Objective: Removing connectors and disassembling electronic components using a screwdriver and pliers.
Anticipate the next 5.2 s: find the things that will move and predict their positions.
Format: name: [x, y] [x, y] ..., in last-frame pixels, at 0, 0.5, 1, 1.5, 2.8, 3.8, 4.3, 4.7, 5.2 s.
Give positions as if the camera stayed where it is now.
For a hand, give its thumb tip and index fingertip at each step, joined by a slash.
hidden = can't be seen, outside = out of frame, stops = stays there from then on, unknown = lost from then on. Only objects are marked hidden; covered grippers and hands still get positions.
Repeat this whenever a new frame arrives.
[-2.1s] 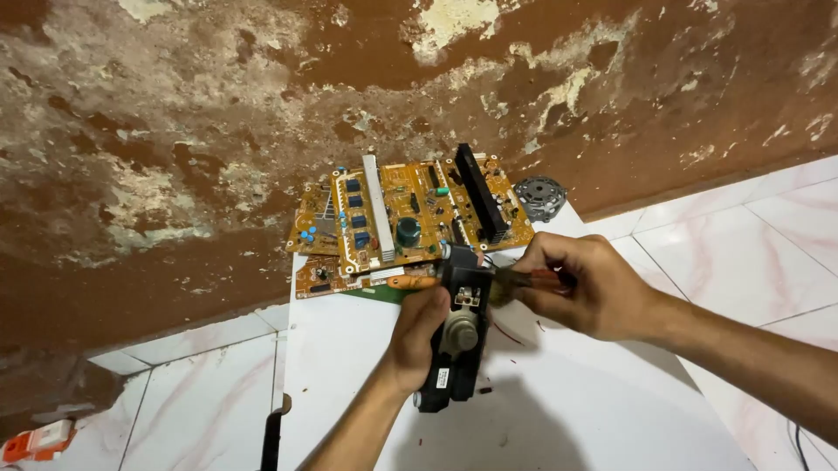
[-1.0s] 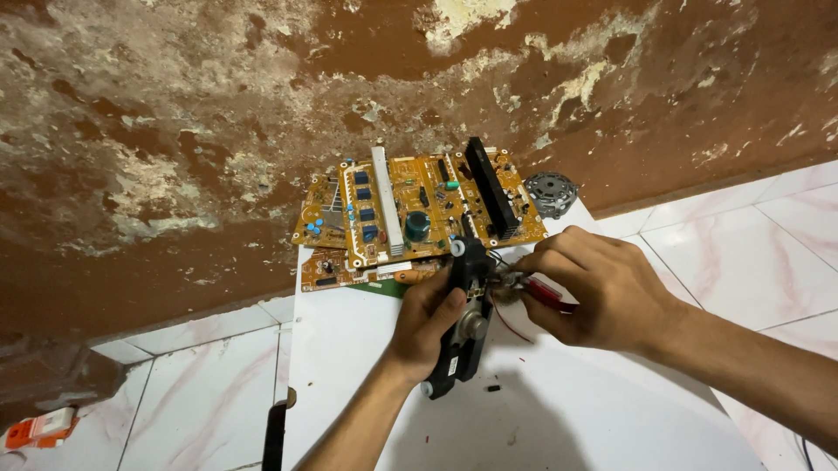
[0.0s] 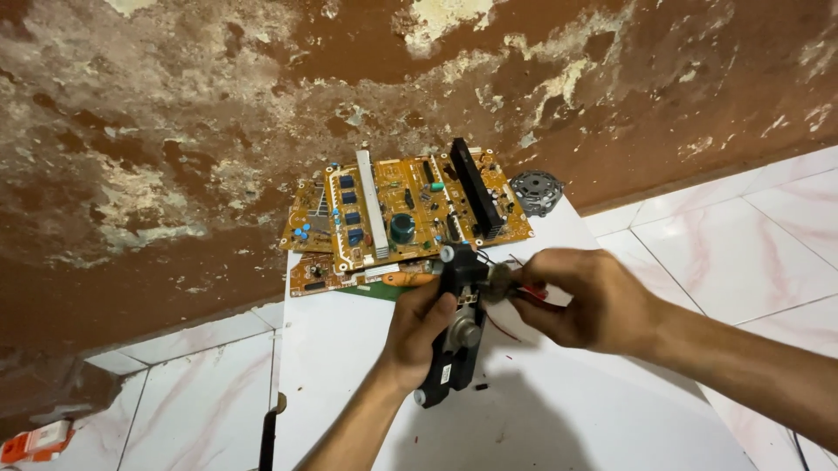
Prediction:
black rectangular speaker unit: [457, 324] [449, 319] [450, 320] [448, 323] [451, 332] [455, 340] [455, 341] stops
red-handled cutting pliers: [515, 290] [508, 283] [499, 280] [498, 274] [520, 271] [514, 299] [516, 299] [522, 300] [519, 305]
left hand: [453, 298]/[454, 315] [438, 288]/[467, 278] [440, 292]/[466, 273] [447, 287]/[441, 313] [469, 284]/[454, 325] [470, 297]/[456, 337] [467, 295]/[456, 339] [471, 311]/[492, 330] [471, 312]/[456, 344]
right hand: [517, 300]/[511, 295] [506, 287]/[497, 277] [501, 283]/[501, 267] [512, 287]/[498, 264] [509, 265]/[523, 258] [504, 303]/[512, 296] [506, 299]/[519, 296] [508, 309]/[505, 292] [512, 314]/[507, 301]

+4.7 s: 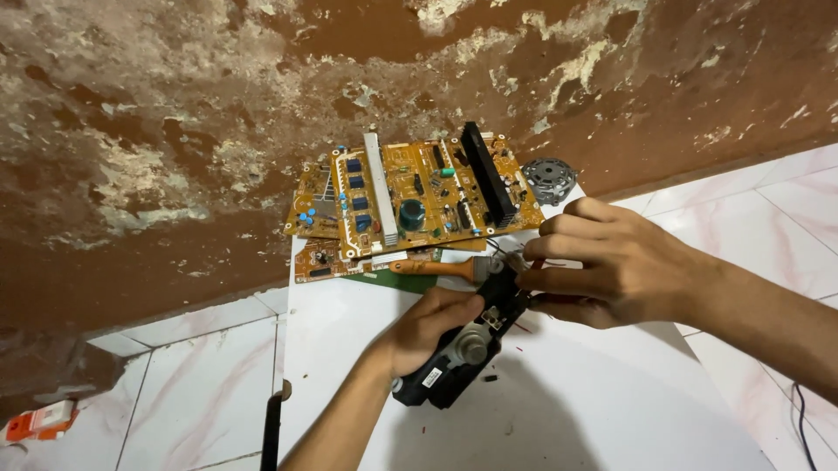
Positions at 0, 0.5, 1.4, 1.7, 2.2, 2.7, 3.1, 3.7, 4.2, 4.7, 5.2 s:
red-handled cutting pliers: [537, 292] [533, 297] [537, 302] [540, 271] [527, 296] [525, 297] [523, 297] [523, 300] stops
left hand: [481, 301]/[502, 321] [481, 302]/[464, 334] [481, 302]/[476, 338] [473, 298]/[444, 327] [474, 298]/[447, 326] [471, 295]/[485, 329] [472, 293]/[492, 336] stops
right hand: [522, 300]/[520, 283] [525, 305]/[521, 292] [534, 302]/[537, 283] [527, 288]/[533, 259] [522, 303]/[522, 281] [523, 304]/[519, 279] [520, 304]/[518, 281] [524, 309]/[516, 282] [517, 307]/[517, 282] [520, 307]/[517, 281] [526, 308]/[526, 285]

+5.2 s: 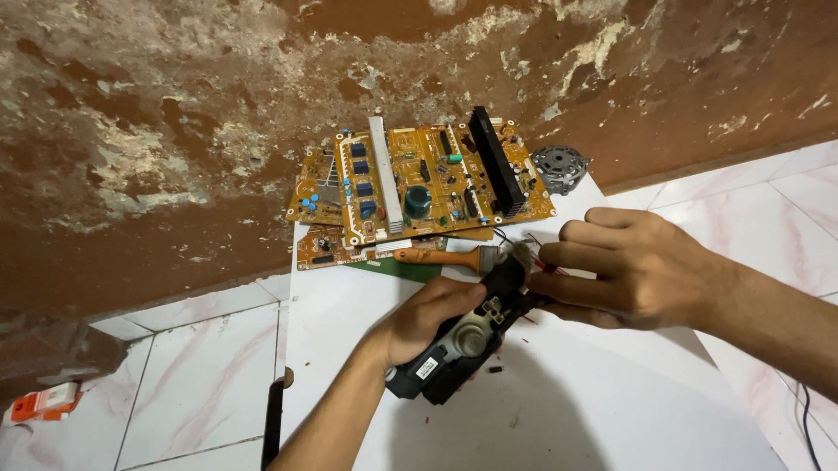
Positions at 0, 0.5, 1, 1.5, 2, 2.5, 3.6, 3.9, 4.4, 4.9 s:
black rectangular speaker unit: [462, 330] [462, 329] [465, 332] [467, 332] [454, 292] [414, 273] [447, 300] [448, 298] stops
red-handled cutting pliers: [538, 297] [539, 298] [537, 300] [541, 302] [539, 232] [474, 256] [488, 283] [487, 282] [486, 288] [486, 290]
left hand: [483, 289]/[500, 326] [482, 288]/[499, 324] [485, 289]/[491, 327] [489, 291]/[483, 334] [447, 258]/[476, 277] [381, 240]/[420, 199] [423, 253]/[456, 218] [423, 253]/[454, 220] [419, 255]/[446, 226] [420, 256]/[452, 228]
right hand: [538, 302]/[538, 277] [531, 299]/[531, 280] [535, 305]/[534, 282] [542, 299]/[545, 279] [536, 252]/[544, 238] [471, 279]/[469, 248] [477, 301]/[489, 257] [478, 302]/[482, 259] [478, 305]/[478, 267] [480, 307]/[480, 267]

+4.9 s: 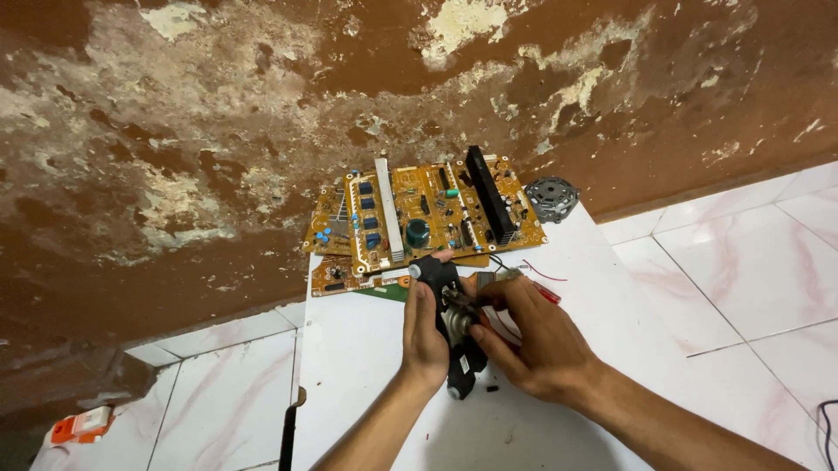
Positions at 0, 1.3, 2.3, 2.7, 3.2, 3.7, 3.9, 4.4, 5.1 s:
left hand: [422, 284]/[453, 258] [422, 291]/[453, 264] [418, 289]/[448, 262] [420, 287]/[451, 262] [428, 291]/[462, 265] [422, 287]/[457, 264] [431, 277]/[472, 267] [435, 276]/[484, 272] [443, 274]/[492, 286]
right hand: [479, 331]/[479, 294] [479, 335]/[485, 308] [481, 332]/[488, 307] [478, 335]/[487, 296] [481, 334]/[483, 302] [486, 328]/[497, 298] [482, 329]/[492, 295] [484, 322]/[493, 294] [487, 313]/[493, 293]

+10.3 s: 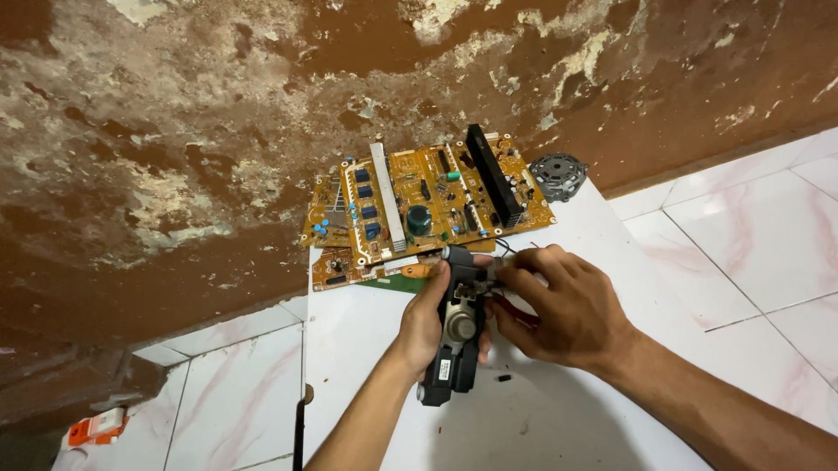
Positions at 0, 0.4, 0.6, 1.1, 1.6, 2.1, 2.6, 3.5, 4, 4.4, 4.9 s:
black rectangular speaker unit: [457, 324] [458, 324] [458, 324] [458, 324] [447, 315] [451, 312] [449, 313] [449, 314] [437, 306] [434, 317] [413, 307]
red-handled cutting pliers: [503, 296] [500, 294] [500, 294] [504, 293] [518, 270] [515, 281] [517, 279] [507, 282] [498, 300] [497, 307] [494, 319]
left hand: [442, 261]/[492, 261] [441, 263]/[493, 261] [440, 264]/[492, 259] [439, 263]/[490, 258] [451, 275]/[470, 243] [455, 272]/[472, 238] [452, 273]/[465, 234] [446, 274]/[454, 240] [436, 262]/[441, 237] [409, 275]/[438, 240] [358, 275]/[407, 230]
right hand: [491, 299]/[499, 280] [486, 295]/[499, 280] [487, 296]/[497, 284] [493, 295]/[504, 275] [508, 279]/[514, 254] [506, 292]/[511, 265] [510, 290]/[513, 262] [502, 295]/[509, 270] [495, 310]/[500, 283] [495, 317]/[494, 293] [492, 327]/[503, 309]

